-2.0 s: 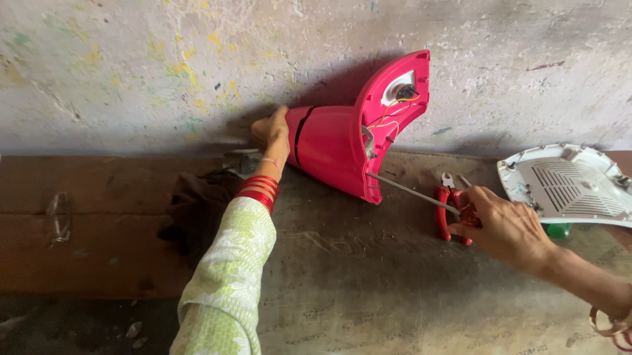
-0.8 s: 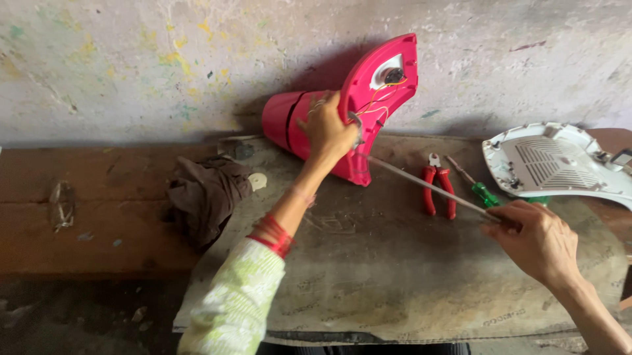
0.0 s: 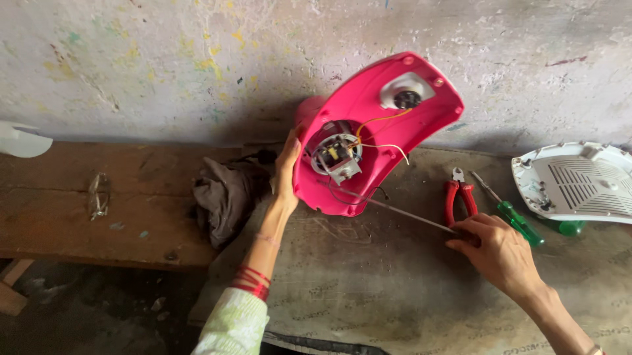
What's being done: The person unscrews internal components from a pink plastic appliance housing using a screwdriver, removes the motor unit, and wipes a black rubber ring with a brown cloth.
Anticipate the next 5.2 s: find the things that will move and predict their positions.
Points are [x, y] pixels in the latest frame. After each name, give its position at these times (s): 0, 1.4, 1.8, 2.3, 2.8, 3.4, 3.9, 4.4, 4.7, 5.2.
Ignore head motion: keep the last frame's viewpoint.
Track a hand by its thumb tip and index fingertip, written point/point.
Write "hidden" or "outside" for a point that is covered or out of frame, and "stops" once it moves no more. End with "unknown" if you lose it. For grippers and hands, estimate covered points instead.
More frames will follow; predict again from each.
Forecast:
green-handled screwdriver: [506, 208] [506, 207] [523, 191] [351, 183] [334, 193] [334, 188] [328, 187] [329, 177] [330, 178] [328, 167]
left hand: [297, 142]/[302, 125] [295, 146]/[304, 135] [295, 142]/[305, 134] [291, 144]/[301, 136] [292, 143]/[303, 136] [292, 143]/[307, 136] [290, 144]/[310, 141] stops
right hand: [451, 246]/[458, 228] [511, 209]/[512, 203] [531, 203]/[538, 207] [351, 194]/[356, 179] [339, 196]/[330, 182] [341, 194]/[329, 176] [336, 196]/[324, 184] [341, 201]/[327, 185] [325, 211]/[324, 192] [340, 193]/[326, 183]

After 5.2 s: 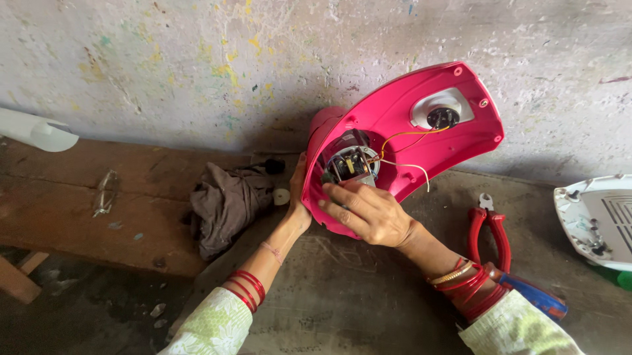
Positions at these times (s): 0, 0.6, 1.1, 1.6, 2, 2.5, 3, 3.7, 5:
left hand: [300, 155]/[324, 155] [299, 155]/[322, 159] [301, 155]/[324, 153] [301, 155]/[322, 157] [301, 155]/[317, 162] [301, 155]/[315, 164] [301, 151]/[325, 157] [300, 156]/[322, 154] [303, 154]/[320, 164]
right hand: [343, 213]/[326, 200] [327, 217]/[324, 203] [342, 197]/[334, 169] [340, 220]/[327, 196] [330, 220]/[322, 206] [334, 209]/[325, 202] [333, 202]/[334, 190] [336, 198]/[338, 187] [344, 202]/[328, 195]

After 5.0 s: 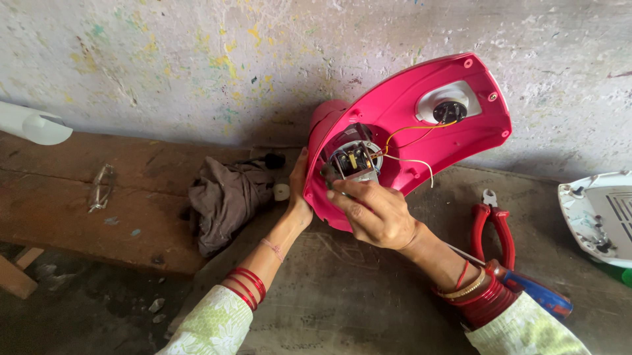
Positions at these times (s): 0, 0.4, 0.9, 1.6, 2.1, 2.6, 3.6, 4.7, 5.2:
green-handled screwdriver: [333, 179] [332, 179] [338, 191] [344, 189] [346, 189] [347, 192] [340, 176] stops
right hand: [347, 199]/[331, 192] [333, 203]/[336, 189] [337, 208]/[331, 195] [347, 208]/[333, 190] [334, 201]/[340, 168] [334, 199]/[345, 180] [334, 189]/[345, 162] [342, 197]/[336, 179] [344, 203]/[337, 180]

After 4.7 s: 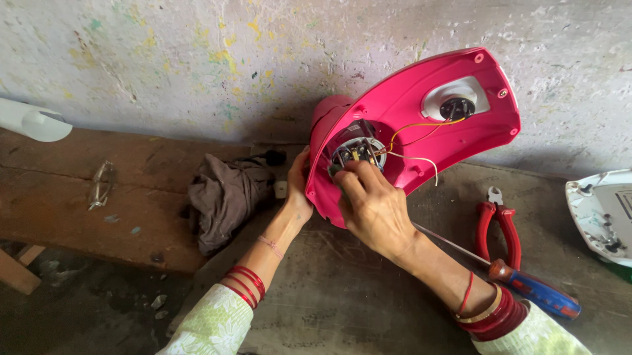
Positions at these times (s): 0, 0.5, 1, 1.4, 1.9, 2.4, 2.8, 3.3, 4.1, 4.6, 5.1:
green-handled screwdriver: [337, 173] [337, 173] [338, 172] [339, 175] [349, 199] [373, 230] [376, 227] [352, 214] [343, 195] [342, 181] [338, 174]
right hand: [344, 195]/[337, 176] [345, 201]/[338, 177] [349, 201]/[334, 174] [346, 202]/[334, 175] [357, 213]/[353, 197] [380, 247]/[369, 212] [378, 244]/[379, 220] [347, 215]/[338, 187] [334, 209]/[336, 189] [337, 215]/[336, 194] [345, 208]/[334, 186]

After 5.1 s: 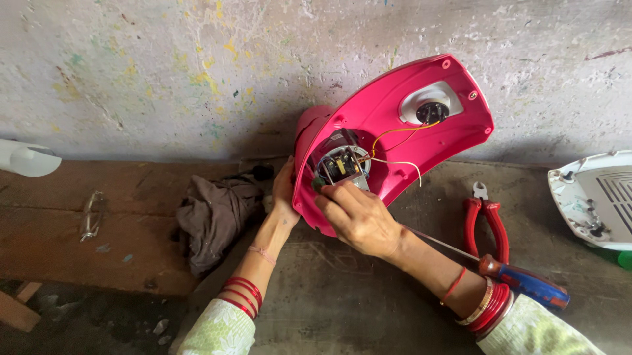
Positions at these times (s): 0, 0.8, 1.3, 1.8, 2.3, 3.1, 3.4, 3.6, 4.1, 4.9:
long screwdriver with blue and red handle: [485, 263] [485, 263] [485, 263] [485, 263] [485, 263] [485, 263] [485, 263] [485, 263] [485, 263] outside
green-handled screwdriver: [319, 185] [327, 188] [318, 186] [326, 192] [323, 189] [376, 246] [376, 246] [376, 246] [410, 252] [573, 212]
right hand: [332, 217]/[318, 197] [316, 196]/[322, 169] [329, 217]/[315, 199] [319, 209]/[338, 195] [321, 212]/[329, 180] [333, 211]/[334, 206] [379, 187]/[387, 196] [362, 247]/[376, 231] [422, 255]/[415, 231] [569, 227]/[571, 203]

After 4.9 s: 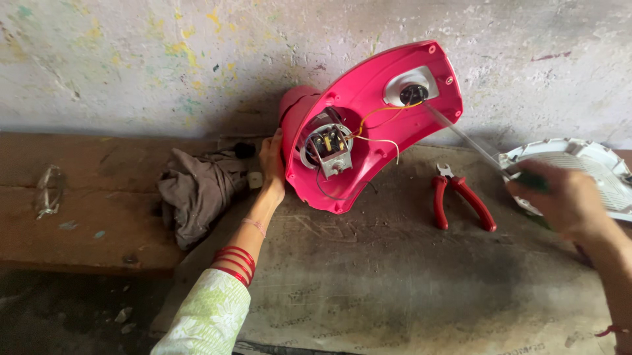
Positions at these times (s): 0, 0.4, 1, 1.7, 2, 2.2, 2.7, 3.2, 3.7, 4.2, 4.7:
pink plastic appliance housing: [359, 124] [357, 124] [356, 125] [361, 126] [348, 134] [354, 132] [391, 146] stops
long screwdriver with blue and red handle: [558, 217] [570, 224] [566, 240] [554, 236] stops
green-handled screwdriver: [515, 176] [527, 170] [486, 182] [499, 201] stops
left hand: [278, 132]/[285, 138] [274, 132]/[281, 139] [254, 133]/[270, 134] [292, 166]/[292, 126] [258, 150]/[261, 127] [274, 154]/[267, 122] [389, 195]/[401, 183] [449, 159]/[432, 155] [415, 161]/[422, 142] [415, 166]/[419, 151] [420, 123]/[471, 87]
right hand: [510, 191]/[512, 173] [524, 182]/[525, 166] [485, 191]/[490, 175] [478, 100]/[459, 105] [441, 123]/[439, 138] [446, 125]/[443, 121] [477, 181]/[482, 171] [476, 183]/[488, 168] [457, 161]/[437, 163] [453, 156]/[443, 161] [457, 157]/[441, 155]

